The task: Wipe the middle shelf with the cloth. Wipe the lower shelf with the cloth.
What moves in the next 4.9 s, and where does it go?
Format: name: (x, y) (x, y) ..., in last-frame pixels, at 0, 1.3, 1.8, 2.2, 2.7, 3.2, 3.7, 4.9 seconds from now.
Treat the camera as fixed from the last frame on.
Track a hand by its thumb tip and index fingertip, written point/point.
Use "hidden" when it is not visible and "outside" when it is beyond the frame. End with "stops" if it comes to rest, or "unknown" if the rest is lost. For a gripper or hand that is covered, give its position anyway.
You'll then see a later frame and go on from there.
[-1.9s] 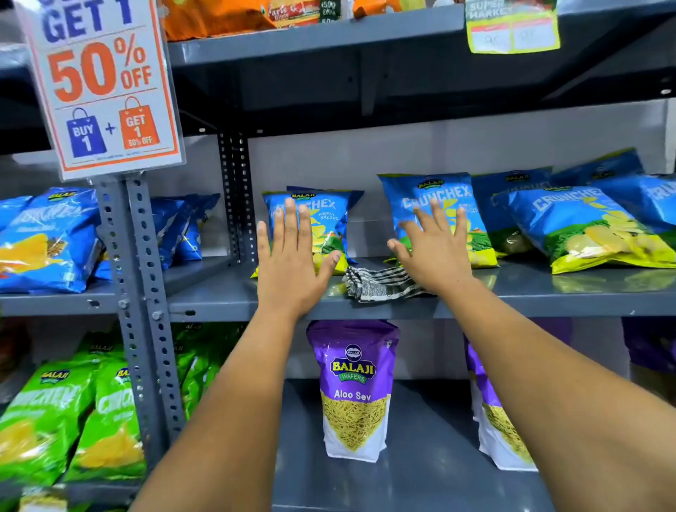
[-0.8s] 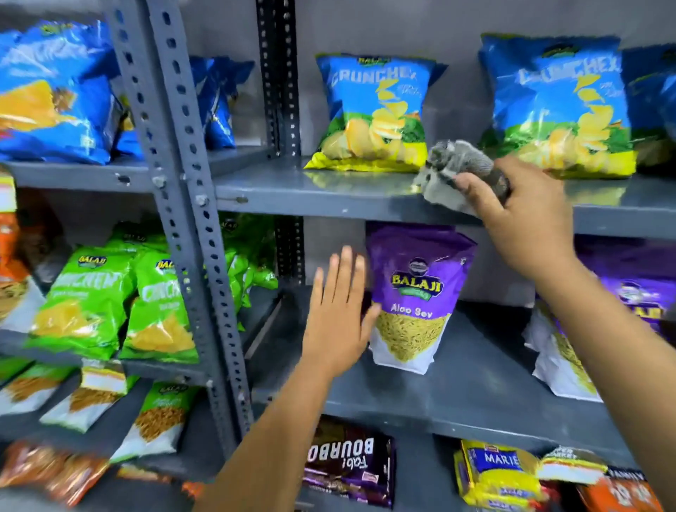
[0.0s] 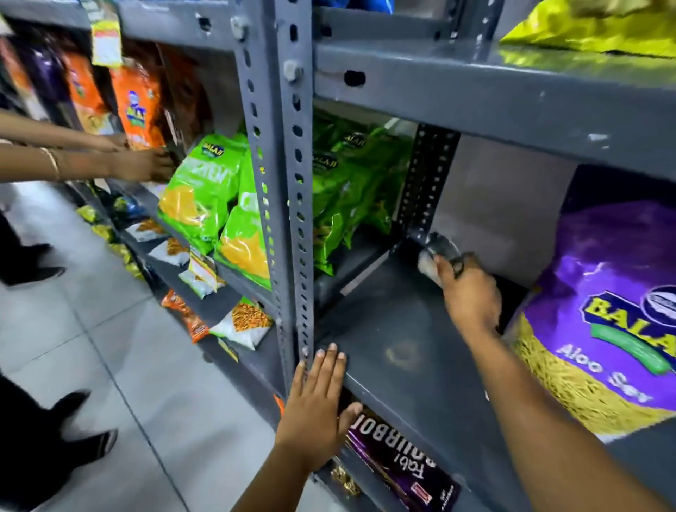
black and white checkered cloth: (441, 260) (438, 287) (392, 285) (419, 303) (413, 325) (393, 366) (406, 372) (514, 472)
left hand: (357, 395)/(339, 350) (326, 307)/(289, 271) (329, 308)/(291, 271) (325, 315)/(293, 272) (318, 317)/(292, 272) (320, 318)/(293, 272) (359, 370)/(357, 316) (365, 351)/(359, 318)
right hand: (438, 258)/(456, 269) (431, 283)/(437, 289) (368, 288)/(365, 272) (416, 289)/(405, 283) (407, 309)/(405, 304) (387, 360)/(378, 348) (372, 371)/(366, 361) (505, 462)/(497, 409)

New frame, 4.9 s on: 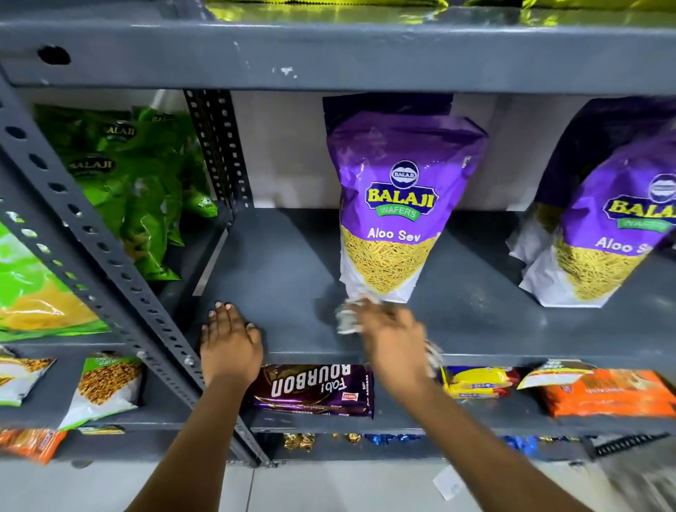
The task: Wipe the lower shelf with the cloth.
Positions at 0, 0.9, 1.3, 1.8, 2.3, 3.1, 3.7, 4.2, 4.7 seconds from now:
black and white checkered cloth: (380, 329) (480, 297) (462, 235) (477, 296) (488, 259) (441, 328) (573, 337) outside (620, 245)
left hand: (246, 324)/(226, 301) (345, 306)/(318, 286) (354, 306)/(319, 285) (350, 306)/(319, 287) (346, 307)/(318, 286) (344, 307)/(318, 286) (503, 320)/(477, 300) (512, 298)/(485, 287) (522, 293)/(484, 281)
right hand: (374, 327)/(355, 298) (478, 267)/(466, 258) (426, 238)/(425, 224) (455, 310)/(442, 288) (489, 259)/(480, 248) (432, 340)/(414, 325) (560, 350)/(534, 330) outside/(663, 317) (595, 233)/(586, 217)

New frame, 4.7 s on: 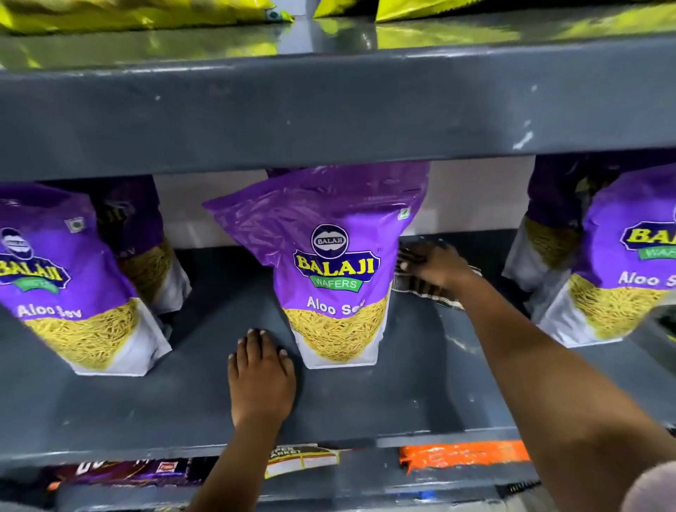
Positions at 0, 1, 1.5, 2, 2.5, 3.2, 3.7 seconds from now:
black and white checkered cloth: (431, 279) (457, 330) (379, 413) (649, 437) (623, 415) (296, 429) (192, 458)
left hand: (280, 353)/(261, 335) (267, 366)/(253, 342) (263, 368)/(252, 346) (263, 372)/(251, 349) (265, 374)/(251, 351) (137, 422)/(144, 406) (105, 432)/(135, 382)
right hand: (400, 267)/(401, 246) (431, 340)/(418, 327) (363, 436)/(336, 415) (615, 427)/(609, 420) (585, 410)/(579, 390) (243, 452)/(263, 406) (174, 485)/(152, 461)

